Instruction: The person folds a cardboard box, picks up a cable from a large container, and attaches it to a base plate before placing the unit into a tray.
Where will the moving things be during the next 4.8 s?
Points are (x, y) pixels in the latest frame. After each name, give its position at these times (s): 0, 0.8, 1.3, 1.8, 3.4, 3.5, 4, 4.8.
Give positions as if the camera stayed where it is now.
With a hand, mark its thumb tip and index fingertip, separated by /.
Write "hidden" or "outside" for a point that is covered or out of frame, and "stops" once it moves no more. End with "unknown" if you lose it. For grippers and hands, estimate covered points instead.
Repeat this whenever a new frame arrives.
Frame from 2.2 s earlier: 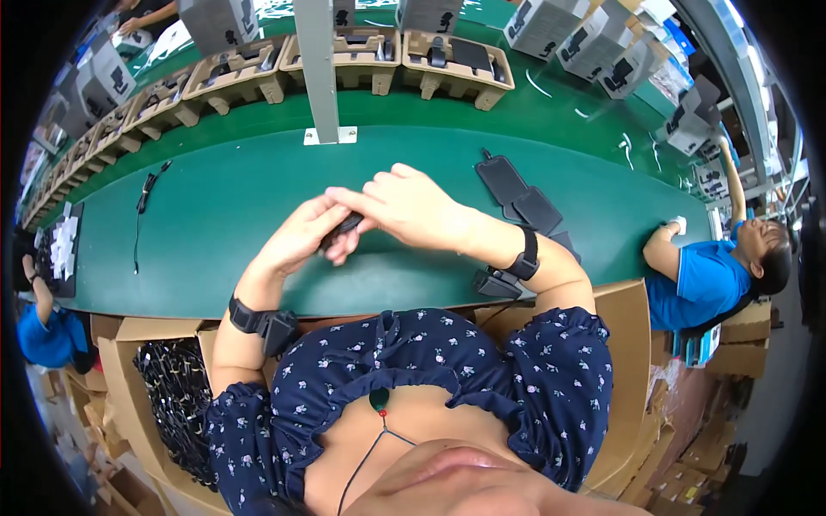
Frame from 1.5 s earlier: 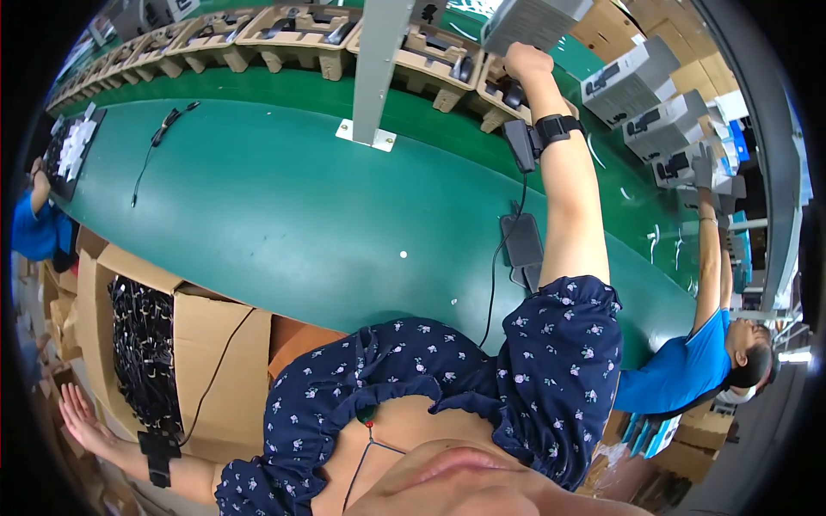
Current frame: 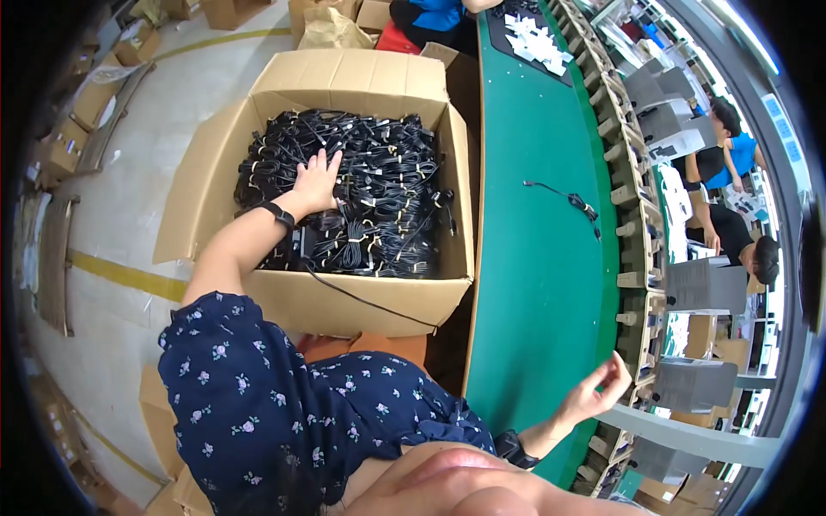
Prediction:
bunch of black cables: hidden (310, 128) (501, 130) (551, 229) (548, 178) stops
coiled black cable: hidden hidden hidden hidden (597, 249) (587, 271) (583, 322) (583, 363)
bunch of black cables: hidden hidden hidden hidden hidden hidden (331, 98) (579, 278)
left hand: (340, 212)/(338, 150) (318, 128)/(304, 124) (512, 41)/(527, 42) (585, 183)/(584, 147) (375, 166)/(373, 126) (377, 160)/(376, 121) (314, 43)/(323, 42) (591, 247)/(588, 237)
right hand: (614, 363)/(620, 355) (547, 371)/(545, 365) (530, 373)/(529, 368) (533, 365)/(532, 360) (594, 257)/(597, 259) (582, 271)/(587, 271) (579, 330)/(582, 327) (577, 368)/(581, 365)

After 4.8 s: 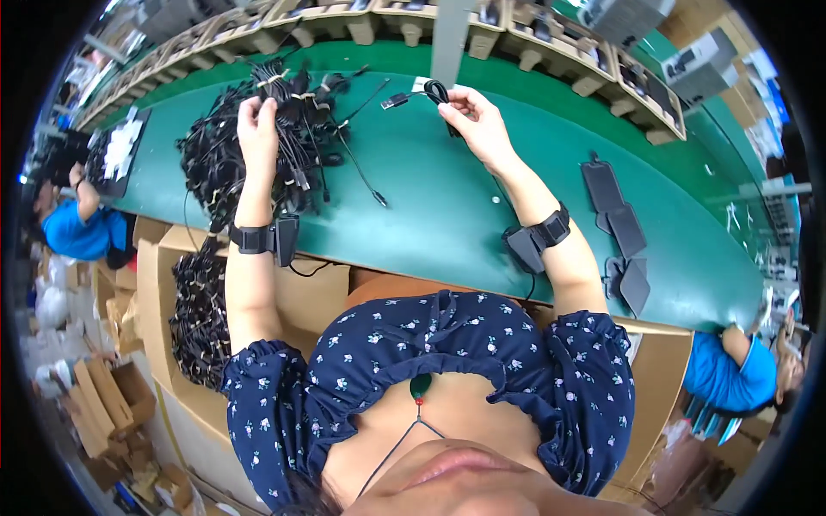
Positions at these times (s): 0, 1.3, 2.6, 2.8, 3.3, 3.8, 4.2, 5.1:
coiled black cable: (439, 97) (441, 129) (481, 159) (526, 123) (471, 155) (450, 205) (493, 119) (602, 23)
bunch of black cables: (297, 123) (321, 147) stops
flat black base plate: (601, 184) (626, 128) (624, 52) stops
left hand: (273, 98)/(267, 98) (455, 145)/(458, 124) (485, 174)/(480, 137) (486, 147)/(507, 134) (459, 144)/(492, 161) (463, 183)/(464, 201) (434, 150)/(435, 139) (395, 144)/(399, 126)
right hand: (441, 109)/(443, 99) (635, 129)/(643, 113) (507, 159)/(495, 128) (531, 124)/(526, 122) (475, 143)/(490, 120) (461, 219)/(447, 170) (510, 127)/(511, 108) (610, 32)/(610, 31)

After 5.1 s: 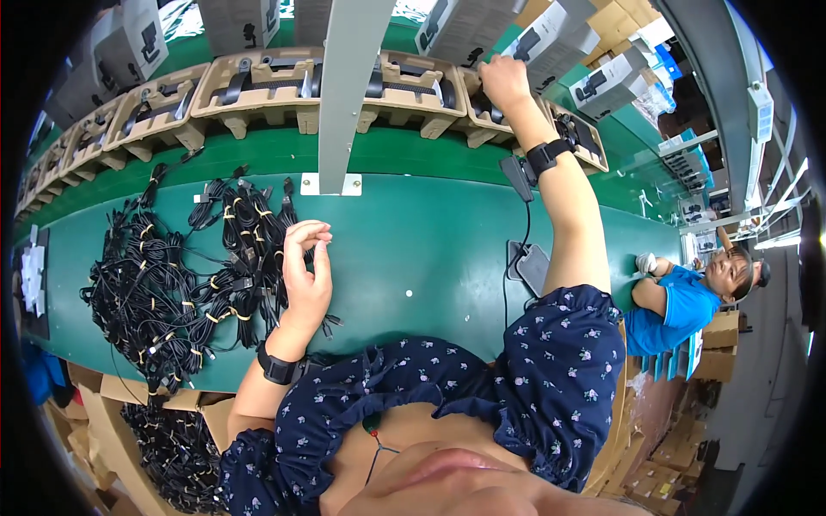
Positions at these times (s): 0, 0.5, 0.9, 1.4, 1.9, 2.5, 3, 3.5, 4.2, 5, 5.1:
flat black base plate: (534, 267) (534, 267) (534, 267) (534, 267) (534, 267) (528, 177) (466, 76) (447, 88) hidden hidden hidden
coiled black cable: hidden hidden hidden hidden (223, 225) (366, 265) (366, 271) (374, 269) (424, 215) (387, 275) (389, 275)
left hand: (322, 244)/(323, 229) (330, 247)/(330, 233) (327, 243)/(330, 231) (253, 224)/(257, 210) (236, 221)/(228, 202) (348, 276)/(361, 258) (351, 282)/(365, 263) (360, 278)/(372, 258) (347, 232)/(353, 212) (399, 255)/(408, 267) (401, 261)/(409, 270)
right hand: (489, 76)/(489, 74) (479, 83)/(492, 81) (479, 86)/(483, 87) (484, 93)/(485, 83) (542, 226)/(547, 194) (532, 162)/(537, 147) (484, 51)/(472, 48) (455, 71)/(447, 56) (423, 219)/(419, 212) (402, 275)/(379, 242) (406, 267)/(378, 238)

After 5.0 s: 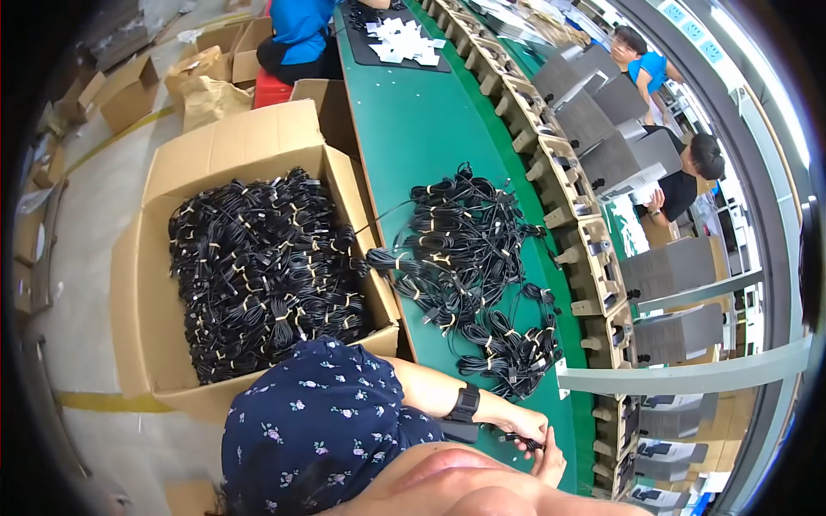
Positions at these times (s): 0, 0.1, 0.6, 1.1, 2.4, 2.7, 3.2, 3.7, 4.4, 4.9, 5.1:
flat black base plate: (534, 503) (534, 503) (534, 503) (534, 503) (534, 503) (534, 503) (534, 503) (544, 495) (555, 483) (646, 412) (631, 396)
coiled black cable: (530, 441) (530, 442) (563, 465) (742, 457) (631, 401) (630, 397) hidden hidden hidden hidden hidden
coiled black cable: (536, 294) (536, 294) (536, 294) (536, 294) (536, 294) (536, 294) (536, 294) (536, 283) (526, 440) stops
left hand: (548, 443)/(540, 451) (547, 446)/(539, 452) (556, 444)/(555, 436) (672, 429)/(677, 411) (536, 412)/(546, 415) (549, 407)/(556, 411) (519, 293)/(532, 278) (519, 280)/(522, 258) (505, 426)/(530, 423) (509, 431)/(519, 427) (512, 430)/(524, 431)
right hand: (538, 450)/(554, 429) (537, 449)/(553, 426) (573, 463)/(564, 455) (741, 471)/(747, 453) (633, 400)/(636, 408) (629, 400)/(633, 404) (624, 417)/(636, 417) (524, 501)/(555, 488) (534, 484)/(552, 481) (640, 414)/(642, 412) (629, 396)/(630, 395)

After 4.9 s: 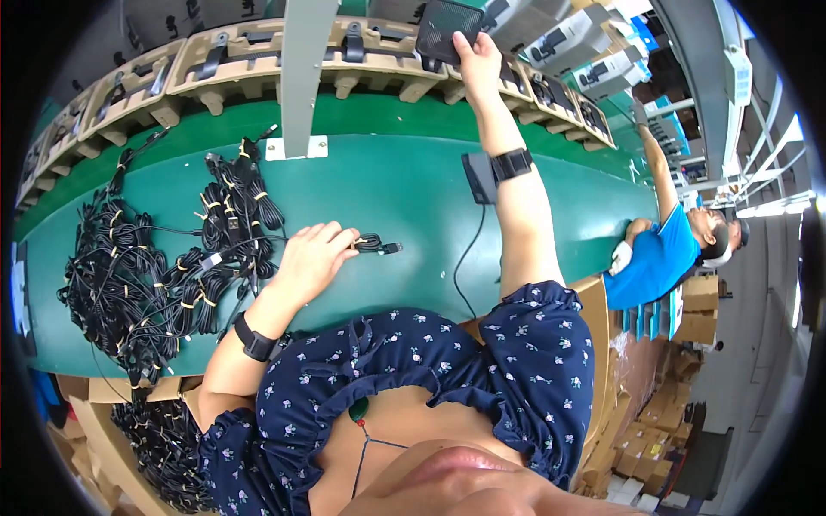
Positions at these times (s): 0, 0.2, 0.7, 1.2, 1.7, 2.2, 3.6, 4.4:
flat black base plate: (448, 31) (417, 38) (409, 52) (391, 57) stops
coiled black cable: (368, 243) (370, 238) (355, 232) (336, 221) (348, 224) (348, 238) hidden hidden
left hand: (352, 254)/(351, 239) (352, 248)/(361, 233) (344, 240)/(351, 225) (347, 227)/(339, 195) (331, 200)/(361, 200) (355, 227)/(350, 234) (322, 217)/(314, 189) (275, 192)/(254, 162)
right hand: (456, 35)/(459, 31) (426, 37)/(427, 34) (421, 55)/(435, 48) (355, 224)/(336, 186) (353, 201)/(357, 184) (363, 225)/(346, 196) (389, 31)/(404, 28) (394, 46)/(400, 38)

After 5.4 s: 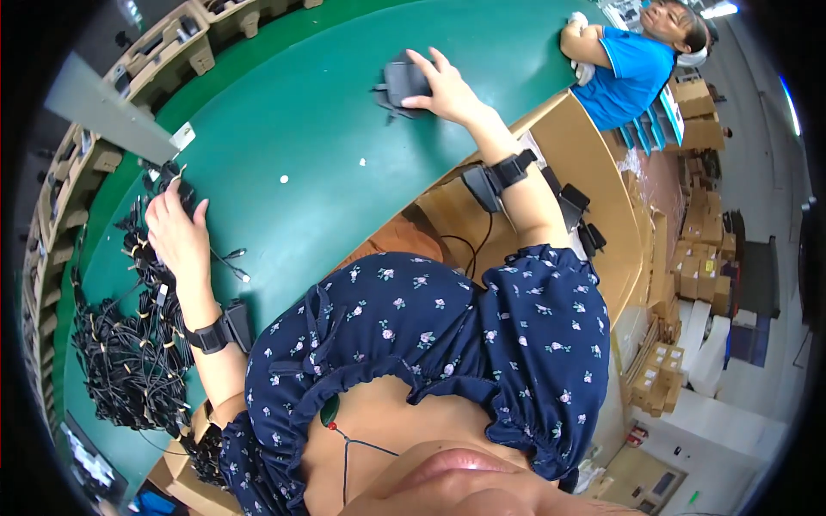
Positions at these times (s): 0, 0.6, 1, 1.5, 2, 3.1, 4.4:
coiled black cable: (185, 196) (92, 267) (165, 222) (150, 232) (150, 234) (161, 218) (186, 220)
stack of black base plates: hidden (535, 219) (523, 222) (521, 208) (511, 197) (454, 186) (447, 96)
left hand: (196, 202)/(176, 183) (98, 269)/(86, 249) (145, 244)/(153, 216) (137, 252)/(140, 224) (137, 249)/(142, 221) (143, 246)/(149, 215) (171, 237)/(175, 210)
right hand: (412, 100)/(421, 52) (580, 192)/(584, 197) (516, 222)/(536, 238) (533, 198)/(537, 201) (513, 190)/(516, 193) (444, 159)/(466, 163) (469, 80)/(469, 72)

